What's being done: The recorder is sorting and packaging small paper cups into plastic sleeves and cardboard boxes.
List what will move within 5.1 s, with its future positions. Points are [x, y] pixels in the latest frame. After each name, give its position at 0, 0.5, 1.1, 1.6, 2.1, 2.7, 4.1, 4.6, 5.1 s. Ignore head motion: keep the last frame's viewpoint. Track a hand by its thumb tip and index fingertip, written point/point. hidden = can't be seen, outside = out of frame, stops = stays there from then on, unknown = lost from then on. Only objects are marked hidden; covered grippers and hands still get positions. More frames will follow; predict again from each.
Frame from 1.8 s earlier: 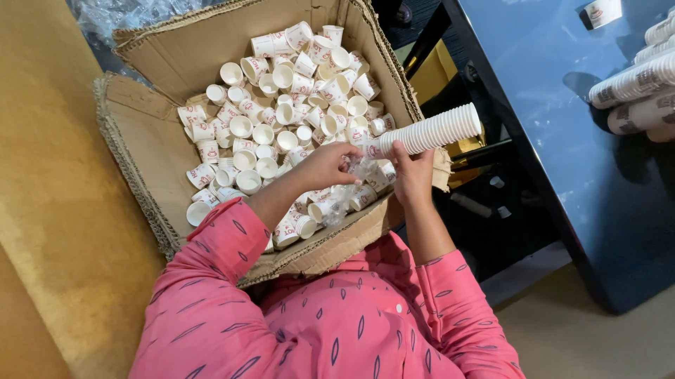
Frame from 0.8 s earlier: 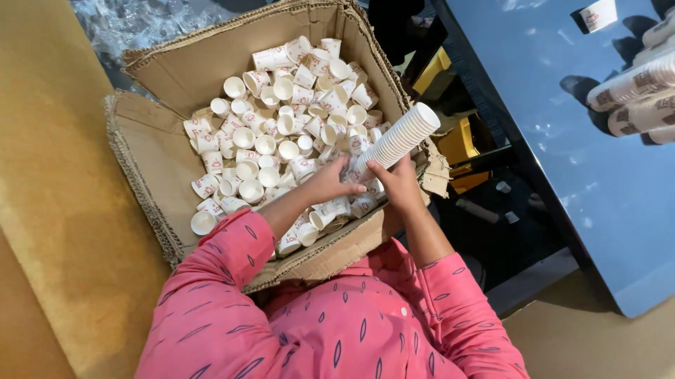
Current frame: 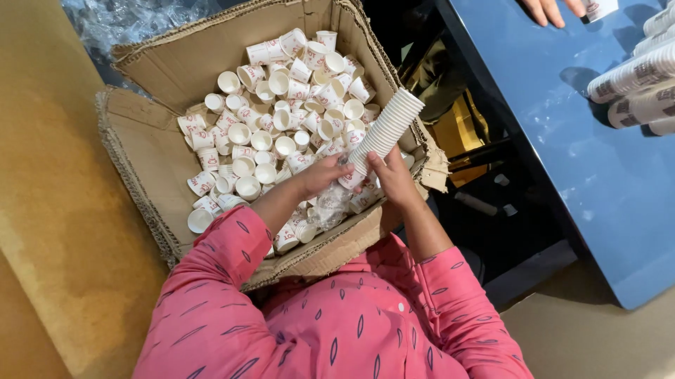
tall stack of white paper cups: [382, 138] [374, 135] [356, 126] [355, 141] [357, 140] [384, 148] [361, 178] [351, 184] [351, 182]
clear printed plastic sleeve: [337, 195] [334, 197] [336, 194] [339, 196] [341, 195] [357, 181] [361, 178] [351, 184] [351, 182]
left hand: [353, 166]/[363, 164] [356, 167]/[357, 150] [351, 168]/[346, 141] [347, 185]/[347, 150] [350, 184]/[351, 146] [379, 184]/[380, 137] [369, 158]/[376, 115] [372, 175]/[380, 142] [367, 177]/[378, 154]
right hand: [372, 153]/[377, 134] [367, 162]/[391, 129] [358, 164]/[365, 161] [354, 178]/[358, 173] [351, 179]/[359, 172] [387, 150]/[410, 115] [389, 166]/[391, 160] [403, 169]/[397, 157] [396, 182]/[396, 173]

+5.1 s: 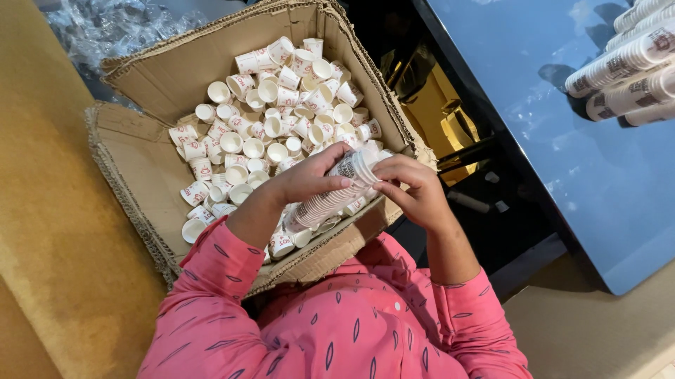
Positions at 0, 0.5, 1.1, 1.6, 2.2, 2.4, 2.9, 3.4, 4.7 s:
tall stack of white paper cups: [333, 189] [329, 195] [320, 207] [320, 203] [297, 176] [309, 178] [381, 232] [421, 197] outside
clear printed plastic sleeve: [333, 189] [329, 194] [320, 207] [320, 203] [301, 173] [311, 175] [383, 229] [422, 197] outside
stack of nested white paper cups: hidden hidden [355, 190] [357, 186] [372, 155] [358, 137] hidden hidden [357, 142]
left hand: [348, 184]/[359, 159] [349, 190]/[358, 165] [339, 204]/[356, 184] [339, 201]/[357, 184] [316, 163]/[327, 155] [315, 140]/[324, 140] [389, 201]/[387, 180] [379, 159]/[392, 160] [359, 161]/[352, 124]
right hand: [377, 186]/[376, 177] [367, 196]/[363, 186] [365, 212]/[364, 202] [366, 212]/[364, 196] [372, 186]/[379, 163] [348, 197]/[364, 157] [393, 201]/[417, 185] [409, 188]/[438, 167] [355, 174]/[351, 136]

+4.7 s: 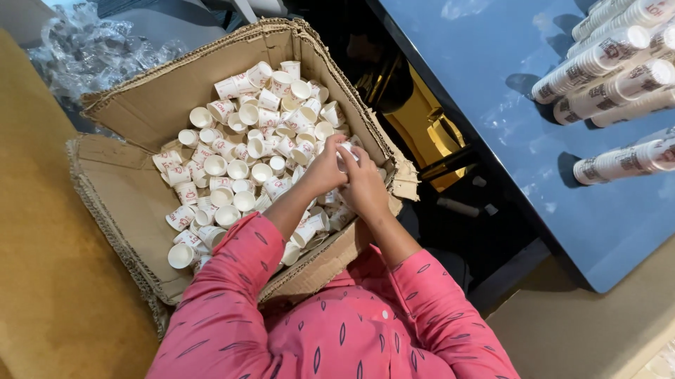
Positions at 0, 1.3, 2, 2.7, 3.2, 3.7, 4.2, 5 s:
stack of nested white paper cups: [347, 156] [349, 166] [346, 175] [346, 168] [344, 179] [339, 175] [338, 173] [342, 169]
white paper cup with red print: hidden hidden [317, 173] [323, 162] [331, 179] hidden hidden hidden
white paper cup with red print: hidden hidden hidden hidden hidden hidden [255, 149] [323, 157]
left hand: [350, 174]/[341, 137] [294, 116]/[296, 112] [319, 172]/[326, 165] [323, 173]/[330, 147] [337, 183]/[335, 177] [272, 182]/[253, 153] [277, 159]/[264, 152] [314, 152]/[309, 153]
right hand: [345, 188]/[341, 151] [351, 179]/[362, 159] [349, 192]/[346, 161] [344, 202]/[341, 172] [344, 198]/[344, 159] [342, 196]/[339, 164] [340, 194]/[339, 161] [348, 191]/[352, 158]

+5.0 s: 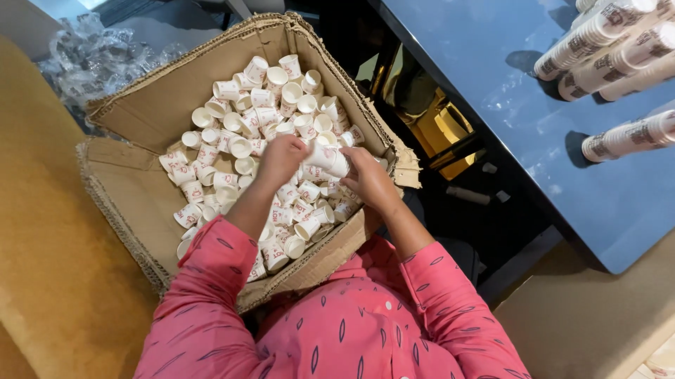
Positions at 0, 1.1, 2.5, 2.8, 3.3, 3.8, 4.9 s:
stack of nested white paper cups: [333, 162] [333, 171] [338, 162] [342, 151] [346, 143] [345, 144] [337, 155]
white paper cup with red print: [277, 76] [272, 85] [330, 157] hidden hidden hidden hidden
left hand: [307, 150]/[302, 151] [285, 108]/[285, 108] [331, 154]/[328, 155] [320, 155]/[318, 136] [315, 191]/[322, 167] [301, 173]/[295, 155] [309, 146]/[316, 136]
right hand: [341, 183]/[342, 150] [342, 188]/[341, 158] [342, 178]/[342, 146] [344, 173]/[350, 142] [345, 168]/[353, 138] [344, 169]/[351, 138] [341, 175]/[346, 146]

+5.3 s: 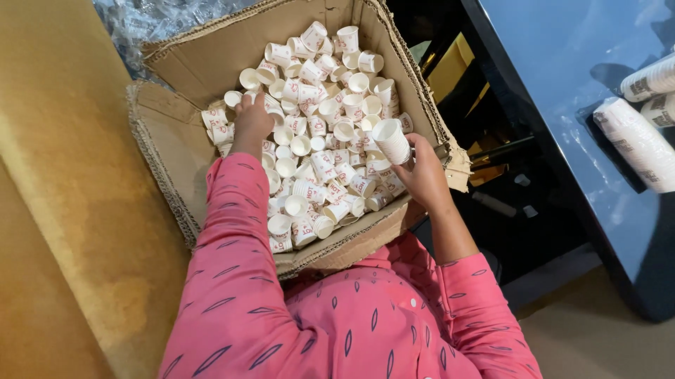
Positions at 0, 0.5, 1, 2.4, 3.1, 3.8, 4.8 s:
stack of nested white paper cups: [392, 141] [393, 142] [386, 145] [378, 149] [378, 163] [382, 165] [384, 157]
white paper cup with red print: hidden hidden [336, 151] [334, 139] [350, 141] [352, 146] [369, 155]
left hand: [270, 118]/[260, 92] [274, 110]/[268, 99] [331, 137]/[342, 137] [334, 145]/[333, 122] [346, 138]/[365, 138] [354, 129]/[365, 141] [371, 150]/[384, 141]
right hand: [392, 166]/[406, 137] [394, 167]/[408, 136] [393, 168]/[401, 138] [391, 174]/[396, 143] [391, 174]/[390, 147] [398, 176]/[390, 149] [402, 156]/[395, 143]

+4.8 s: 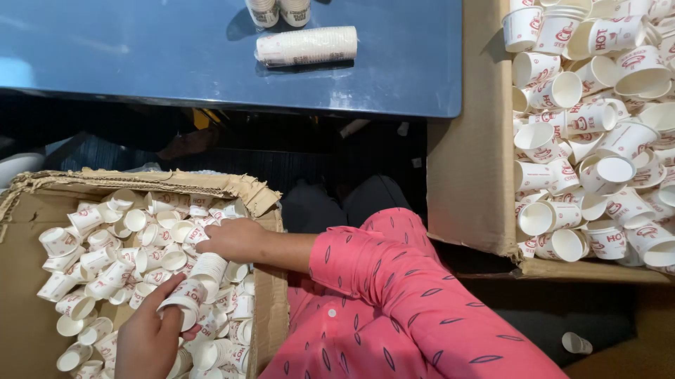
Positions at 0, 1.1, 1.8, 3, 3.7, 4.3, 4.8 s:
stack of nested white paper cups: [209, 272] [282, 229] [347, 208] [357, 233] [481, 242] [435, 247] [427, 234]
crumpled clear plastic sleeve: hidden hidden outside [304, 211] [329, 238] [333, 238] [336, 237]
left hand: [176, 302]/[181, 278] [310, 246]/[292, 200] [373, 238]/[364, 199] [371, 280]/[345, 222] [364, 267]/[337, 226] [373, 280]/[343, 229] [371, 279]/[348, 229]
right hand: [216, 255]/[201, 254] [341, 279]/[336, 227] outside [396, 273]/[401, 238] [420, 260]/[449, 210] [386, 264]/[404, 218] [389, 263]/[402, 214]

